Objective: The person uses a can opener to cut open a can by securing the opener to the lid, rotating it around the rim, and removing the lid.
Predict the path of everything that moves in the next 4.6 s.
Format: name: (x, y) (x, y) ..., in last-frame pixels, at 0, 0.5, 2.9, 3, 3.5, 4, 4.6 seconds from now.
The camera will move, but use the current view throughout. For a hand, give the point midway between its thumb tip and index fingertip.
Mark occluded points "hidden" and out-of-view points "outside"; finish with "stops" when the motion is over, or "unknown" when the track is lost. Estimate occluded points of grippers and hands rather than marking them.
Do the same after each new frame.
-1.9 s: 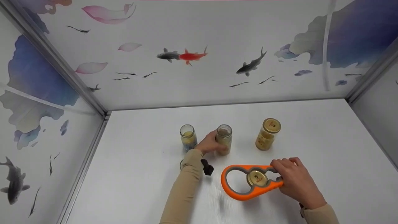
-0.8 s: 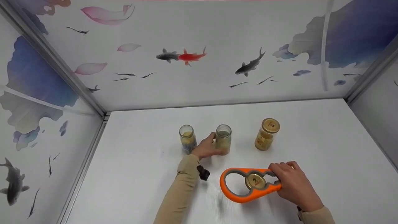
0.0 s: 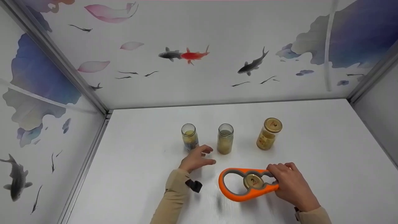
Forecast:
orange and grey jar opener: (248, 184) (244, 183) (233, 179) (233, 179) (235, 179) (245, 176) (252, 176)
gold metal jar lid: (253, 182) (248, 181) (236, 177) (236, 177) (237, 178) (234, 174) (227, 165)
left hand: (217, 157) (224, 166) (239, 168) (240, 168) (243, 171) (244, 172) (234, 165)
right hand: (274, 179) (269, 179) (255, 177) (255, 178) (259, 180) (267, 180) (275, 183)

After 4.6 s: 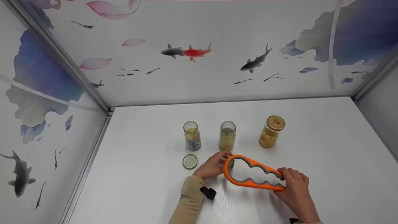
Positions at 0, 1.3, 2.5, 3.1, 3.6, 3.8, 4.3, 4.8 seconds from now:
orange and grey jar opener: (254, 174) (257, 175) (286, 165) (291, 158) (291, 153) (290, 151) (287, 146) (279, 137)
gold metal jar lid: (275, 123) (275, 123) (275, 123) (275, 123) (275, 123) (275, 123) (273, 124) (269, 130)
left hand: (237, 163) (236, 162) (254, 151) (265, 140) (270, 132) (272, 130) (272, 136) (270, 140)
right hand: (277, 181) (280, 184) (310, 179) (316, 172) (315, 168) (314, 166) (312, 159) (304, 148)

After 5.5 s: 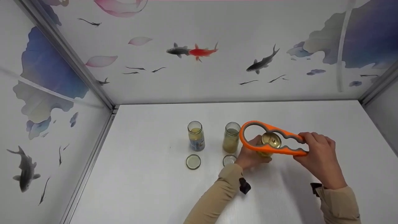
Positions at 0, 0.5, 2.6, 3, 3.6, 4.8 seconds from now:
orange and grey jar opener: (273, 139) (264, 144) (246, 164) (244, 168) (248, 177) (262, 185)
glass jar of orange-yellow fruit: (267, 147) hidden (245, 168) (246, 171) (246, 176) (247, 157)
gold metal jar lid: (271, 141) (265, 145) (248, 161) (247, 166) (253, 172) (266, 182)
right hand: (300, 147) (290, 150) (269, 158) (265, 158) (268, 161) (281, 173)

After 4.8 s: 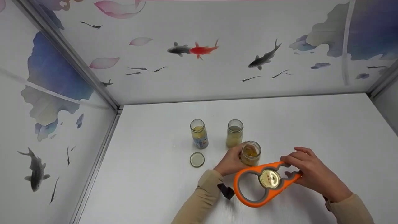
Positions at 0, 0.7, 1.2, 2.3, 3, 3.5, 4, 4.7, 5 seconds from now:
orange and grey jar opener: (266, 182) (271, 178) (277, 171) (285, 169) (278, 170) (265, 172) (251, 174) (242, 166) (239, 165)
glass jar of orange-yellow fruit: (250, 154) (260, 145) (265, 141) (270, 135) stops
gold metal jar lid: (269, 179) (274, 176) (279, 170) (287, 168) (280, 170) (267, 172) (253, 173) (244, 165) (241, 164)
left hand: (259, 157) (267, 150) (271, 146) (271, 137) (261, 150) (262, 167) (261, 170) (250, 160) (244, 157)
right hand: (285, 170) (291, 171) (297, 170) (305, 169) (297, 171) (283, 171) (269, 171) (259, 163) (258, 163)

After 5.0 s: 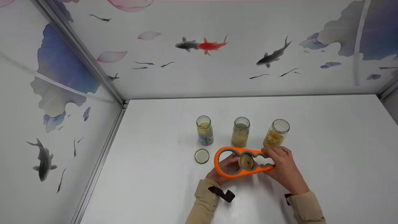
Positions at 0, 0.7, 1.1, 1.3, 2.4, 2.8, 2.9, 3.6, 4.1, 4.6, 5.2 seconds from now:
orange and grey jar opener: (244, 162) (249, 163) (254, 162) (255, 162) (271, 162) (274, 162) (275, 163) (276, 163) (276, 163) (271, 171) (254, 186)
gold metal jar lid: (246, 162) (248, 163) (256, 162) (258, 162) (269, 163) (274, 163) stops
left hand: (250, 155) (253, 158) (260, 157) (262, 157) unknown
right hand: (263, 161) (269, 164) (274, 164) (276, 165) (294, 167) (297, 169) (297, 169) (299, 171) (299, 172) (294, 179) (276, 191)

